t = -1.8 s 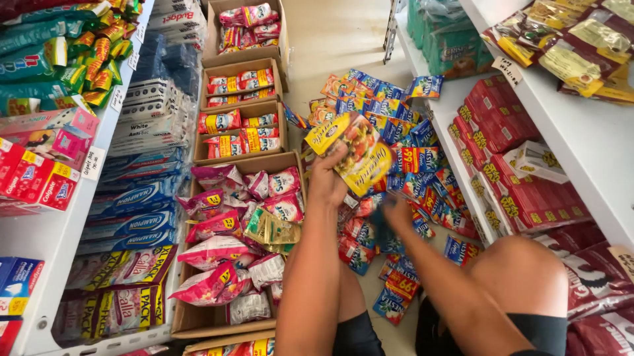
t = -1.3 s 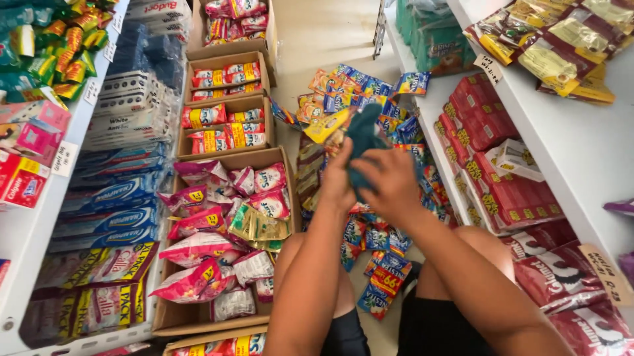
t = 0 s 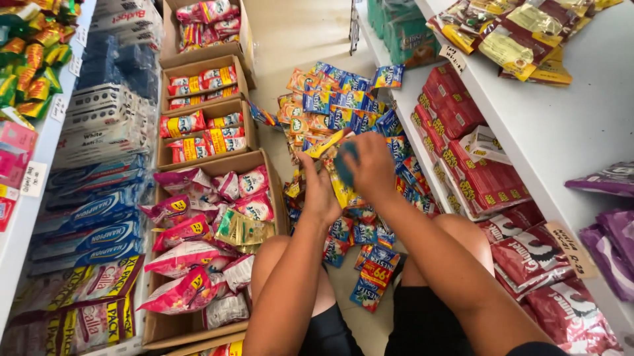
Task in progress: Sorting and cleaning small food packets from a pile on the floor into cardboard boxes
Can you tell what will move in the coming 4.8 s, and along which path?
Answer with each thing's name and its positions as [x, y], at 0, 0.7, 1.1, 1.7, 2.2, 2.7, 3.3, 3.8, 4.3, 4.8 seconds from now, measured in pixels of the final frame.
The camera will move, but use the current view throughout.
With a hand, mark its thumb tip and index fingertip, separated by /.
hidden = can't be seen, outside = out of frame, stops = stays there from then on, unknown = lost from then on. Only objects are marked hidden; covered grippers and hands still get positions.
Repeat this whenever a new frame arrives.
strip of yellow and maroon sauce sachets: [332, 166] [330, 170] [330, 180] [323, 170] [333, 172] [343, 175] [342, 186] [334, 161] [331, 183] [337, 172]
teal cleaning cloth: [346, 163] [378, 187] [389, 198] [371, 165] [338, 188] [387, 175] [390, 191] [332, 198] [339, 176] [381, 177]
left hand: [298, 160]/[340, 157] [277, 153]/[315, 142] [273, 158]/[297, 152] [290, 150]/[339, 136] [309, 163]/[347, 167] [308, 164]/[347, 153] [290, 151]/[326, 147] [320, 145]/[359, 143] [298, 162]/[348, 150] [287, 154]/[340, 150]
right hand: [341, 152]/[350, 142] [358, 168]/[360, 164] [366, 182]/[364, 179] [376, 144]/[383, 132] [327, 175]/[335, 172] [371, 146]/[367, 145] [371, 177]/[370, 169] [318, 186]/[324, 169] [338, 160]/[340, 159] [371, 145]/[362, 149]

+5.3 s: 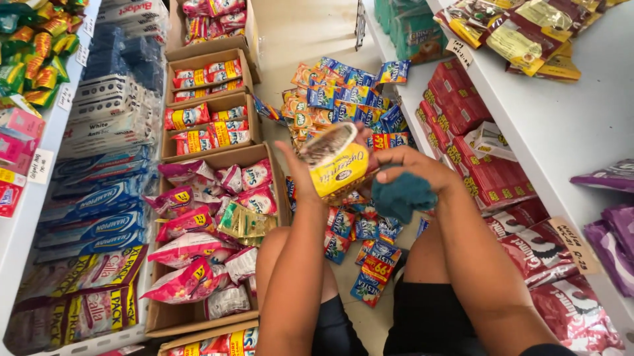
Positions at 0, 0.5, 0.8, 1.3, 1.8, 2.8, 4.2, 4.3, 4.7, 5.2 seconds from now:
strip of yellow and maroon sauce sachets: [337, 163] [313, 142] [347, 173] [349, 169] [346, 195] [336, 164] [351, 202] [347, 195] [333, 166] [336, 171]
teal cleaning cloth: [402, 196] [342, 166] [362, 142] [383, 149] [343, 157] [397, 184] [348, 163] [340, 176] [381, 171] [376, 184]
left hand: [272, 140]/[350, 122] [273, 143]/[312, 124] [299, 147]/[344, 135] [305, 154]/[353, 140] [305, 155]/[344, 150] [282, 140]/[321, 143] [313, 158]/[361, 153] [313, 155]/[350, 161] [285, 150]/[339, 137] [293, 137]/[347, 149]
right hand: [378, 178]/[364, 174] [339, 158]/[349, 141] [366, 124]/[365, 121] [379, 132]/[382, 133] [342, 142]/[344, 134] [378, 161]/[371, 160] [350, 148]/[351, 146] [336, 162]/[336, 157] [374, 149]/[365, 147] [360, 157]/[363, 157]

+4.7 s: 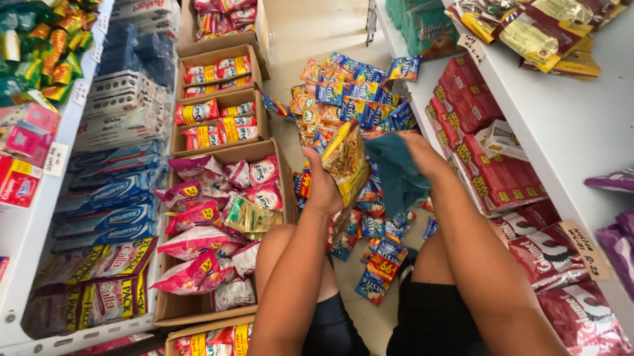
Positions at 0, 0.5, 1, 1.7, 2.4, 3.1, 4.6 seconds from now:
strip of yellow and maroon sauce sachets: [347, 166] [350, 172] [342, 161] [342, 166] [370, 212] [360, 166] [347, 153]
teal cleaning cloth: [396, 172] [391, 186] [401, 191] [361, 162] [360, 173] [395, 151] [358, 157]
left hand: [299, 150]/[353, 137] [307, 137]/[361, 148] [276, 151]/[333, 131] [305, 149]/[352, 143] [332, 149]/[363, 157] [324, 149]/[368, 133] [320, 153]/[362, 147]
right hand: [390, 150]/[380, 148] [374, 158]/[378, 158] [385, 175]/[385, 171] [366, 147]/[370, 141] [351, 160]/[356, 153] [392, 139]/[392, 140] [363, 152]/[369, 149]

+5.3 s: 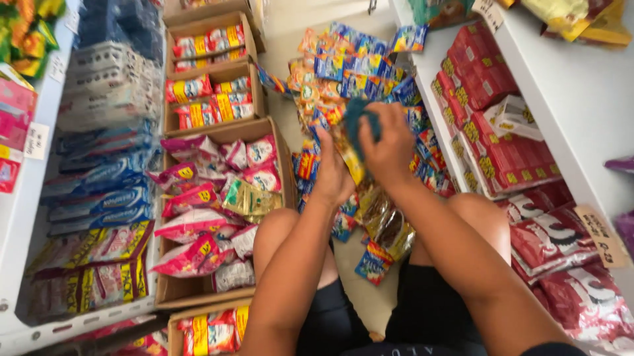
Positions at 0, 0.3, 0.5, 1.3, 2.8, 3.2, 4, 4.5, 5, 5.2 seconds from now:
strip of yellow and maroon sauce sachets: [359, 173] [378, 212] [368, 177] [366, 189] [353, 166] [352, 166] [356, 157] [357, 150] [336, 149] [322, 139]
teal cleaning cloth: [359, 123] [349, 133] [374, 114] [392, 158] [366, 122] [359, 131] [400, 156] [397, 146] [404, 169] [400, 164]
left hand: [316, 126]/[361, 116] [324, 130]/[367, 126] [323, 132]/[372, 126] [377, 158]/[374, 122] [297, 134]/[367, 125] [314, 130]/[368, 132] [328, 132]/[358, 127] [311, 121]/[362, 136] [261, 101]/[317, 102] [246, 121]/[305, 93]
right hand: [363, 119]/[366, 110] [349, 130]/[355, 123] [375, 107]/[381, 103] [378, 141]/[372, 126] [371, 108]/[364, 92] [361, 117]/[360, 112] [391, 130]/[380, 125] [389, 113]/[392, 114] [390, 148]/[379, 140] [384, 144]/[375, 133]

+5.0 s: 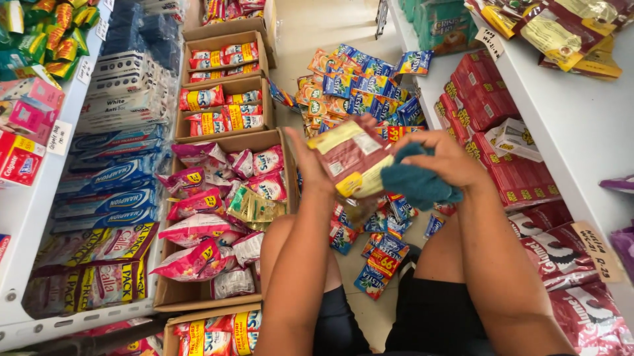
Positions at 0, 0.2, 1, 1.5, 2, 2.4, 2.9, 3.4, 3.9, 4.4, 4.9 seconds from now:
strip of yellow and maroon sauce sachets: [351, 158] [339, 148] [342, 156] [361, 170] [354, 159] [353, 158] [327, 147] [341, 160] [368, 154] [345, 142] [347, 156]
teal cleaning cloth: [416, 181] [412, 176] [354, 153] [383, 134] [396, 176] [392, 168] [402, 188] [355, 133] [401, 136] [395, 175] [396, 181]
left hand: [284, 108]/[334, 113] [269, 126]/[325, 103] [315, 133]/[367, 138] [332, 127]/[370, 128] [312, 134]/[367, 128] [307, 130]/[361, 140] [251, 130]/[309, 99] [294, 138]/[348, 128] [338, 135]/[387, 148] [294, 132]/[338, 120] [292, 140]/[332, 140]
right hand: [403, 160]/[393, 152] [397, 156]/[389, 145] [348, 149]/[348, 141] [374, 125]/[377, 118] [380, 142]/[378, 135] [380, 134]/[378, 122] [379, 176]/[369, 172] [349, 127]/[350, 116] [390, 117]/[397, 110] [375, 148]/[368, 132] [378, 156]/[376, 157]

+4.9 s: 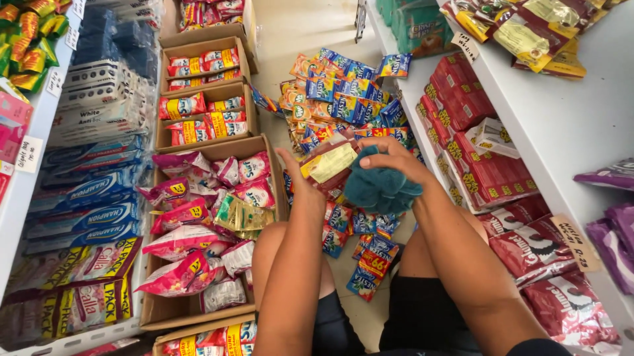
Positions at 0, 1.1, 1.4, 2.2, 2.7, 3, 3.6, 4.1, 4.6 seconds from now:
strip of yellow and maroon sauce sachets: [331, 163] [342, 195] [347, 166] [338, 165] [313, 146] [303, 136] [333, 169] [340, 148] [332, 149]
teal cleaning cloth: [380, 187] [345, 146] [374, 132] [381, 186] [378, 193] [380, 164] [344, 139] [387, 149] [379, 166]
left hand: [275, 149]/[315, 147] [304, 145]/[351, 143] [303, 143]/[357, 137] [277, 139]/[334, 140] [243, 153]/[286, 118] [245, 152]/[277, 121] [288, 147]/[354, 148] [267, 154]/[331, 128] [313, 140]/[316, 141]
right hand: [362, 163]/[359, 164] [338, 149]/[339, 137] [366, 117]/[374, 113] [365, 165]/[369, 167] [362, 181]/[359, 181] [372, 135]/[367, 127] [341, 144]/[344, 132] [388, 116]/[389, 118] [363, 137]/[361, 128]

